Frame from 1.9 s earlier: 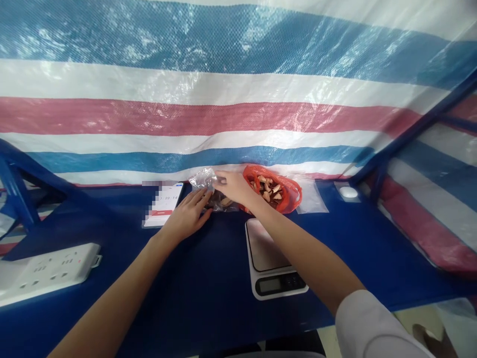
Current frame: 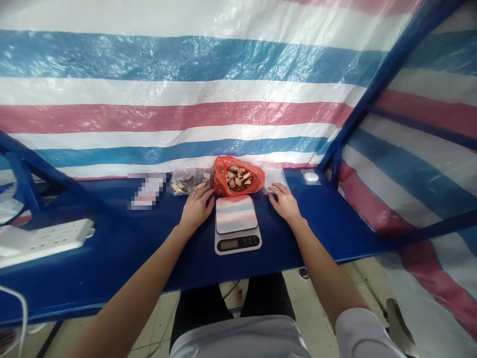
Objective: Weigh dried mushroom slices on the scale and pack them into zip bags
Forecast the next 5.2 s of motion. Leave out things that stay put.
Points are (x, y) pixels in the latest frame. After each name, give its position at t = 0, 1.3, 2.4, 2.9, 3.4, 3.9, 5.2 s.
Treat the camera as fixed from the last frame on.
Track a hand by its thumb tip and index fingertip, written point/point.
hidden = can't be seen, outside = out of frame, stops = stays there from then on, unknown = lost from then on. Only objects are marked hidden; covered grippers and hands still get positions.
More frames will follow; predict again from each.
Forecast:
clear zip bag: (274, 179) (275, 179) (271, 180) (243, 177) (228, 187) (205, 201) (216, 203)
left hand: (214, 197)/(216, 191) (215, 199)/(216, 190) (214, 192)/(219, 187) (230, 176)/(238, 188) (219, 178)/(212, 176) (209, 189)/(210, 186) (226, 188)/(222, 192)
right hand: (271, 195)/(266, 189) (268, 194)/(264, 191) (276, 166)/(272, 167) (254, 168)/(249, 170) (246, 178)/(242, 181) (219, 185)/(220, 184) (223, 192)/(222, 191)

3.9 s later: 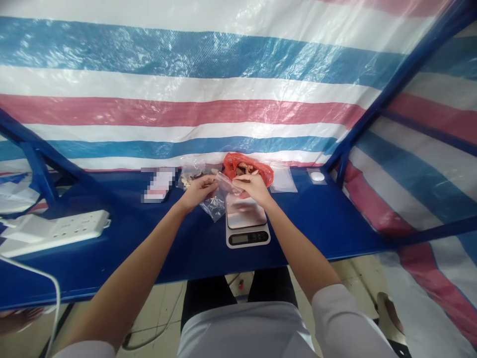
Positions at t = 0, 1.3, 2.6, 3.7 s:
clear zip bag: (217, 197) (227, 199) (234, 189) (234, 192)
left hand: (221, 186)/(220, 182) (239, 185)/(233, 189) (242, 199)/(233, 173) (240, 198)/(231, 174)
right hand: (231, 182)/(231, 181) (233, 189)/(232, 188) (242, 184)/(240, 189) (242, 182)/(239, 184)

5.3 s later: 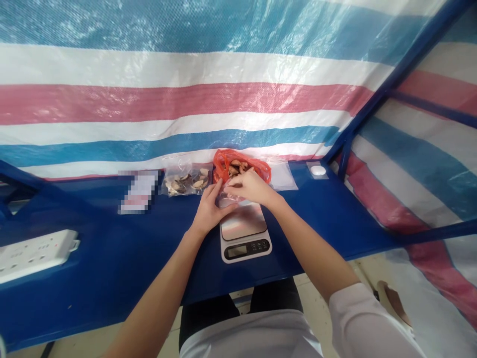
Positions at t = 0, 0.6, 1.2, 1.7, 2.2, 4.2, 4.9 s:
clear zip bag: (228, 198) (227, 194) (221, 184) (221, 185) (222, 186) (220, 188) (214, 185)
left hand: (237, 206)/(223, 178) (241, 199)/(230, 178) (234, 186)/(222, 173) (233, 187)/(222, 172) (233, 190)/(221, 172) (234, 193)/(221, 172) (224, 187)/(211, 170)

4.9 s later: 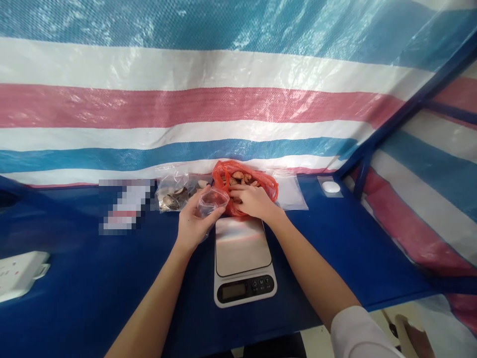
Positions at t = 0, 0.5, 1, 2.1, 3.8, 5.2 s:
right hand: (234, 202)/(224, 197) (235, 202)/(229, 199) (233, 206)/(228, 202) (235, 199)/(235, 196) (240, 197)/(236, 194) (233, 199)/(225, 197)

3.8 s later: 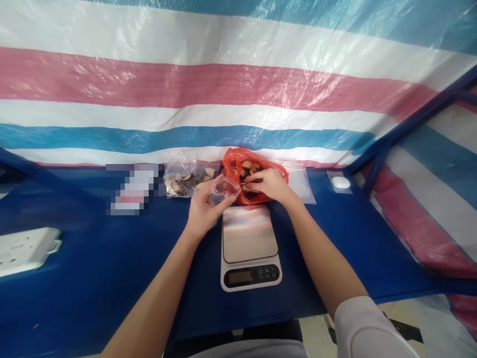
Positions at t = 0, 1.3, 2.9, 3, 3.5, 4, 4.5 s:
dried mushroom slice: hidden hidden (247, 182) (248, 181) (227, 193) hidden hidden
right hand: (247, 186)/(243, 183) (242, 188)/(234, 185) (253, 184)/(246, 182) (253, 183)/(246, 182) (236, 190)/(227, 192) unknown

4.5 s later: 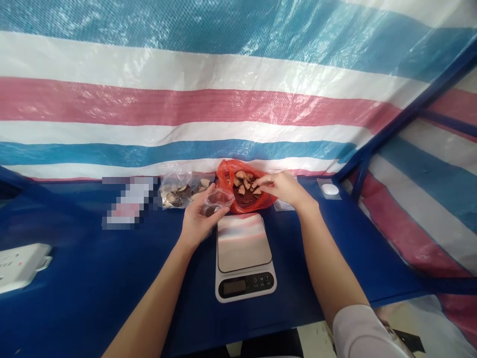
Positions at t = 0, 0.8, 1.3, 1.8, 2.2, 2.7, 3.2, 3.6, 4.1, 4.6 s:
clear zip bag: (217, 203) (217, 203) (218, 203) (217, 203) (217, 205) (218, 207) (216, 209) (221, 209) (241, 223) (246, 229)
dried mushroom slice: hidden hidden hidden hidden (242, 187) (221, 201) hidden hidden hidden hidden
left hand: (227, 208)/(214, 184) (228, 208)/(216, 185) (228, 208)/(216, 186) (228, 208)/(216, 186) (229, 208)/(218, 186) (234, 215)/(226, 190) (234, 215)/(225, 188) (236, 219)/(223, 186) (238, 233)/(236, 205) (228, 239)/(227, 217)
right hand: (261, 187)/(253, 186) (252, 186)/(247, 186) (242, 193)/(239, 194) (244, 192)/(242, 193) (245, 188)/(241, 186) (230, 202)/(225, 201) (222, 209)/(215, 209) (228, 206)/(225, 209) (268, 219)/(266, 216) (269, 226)/(269, 228)

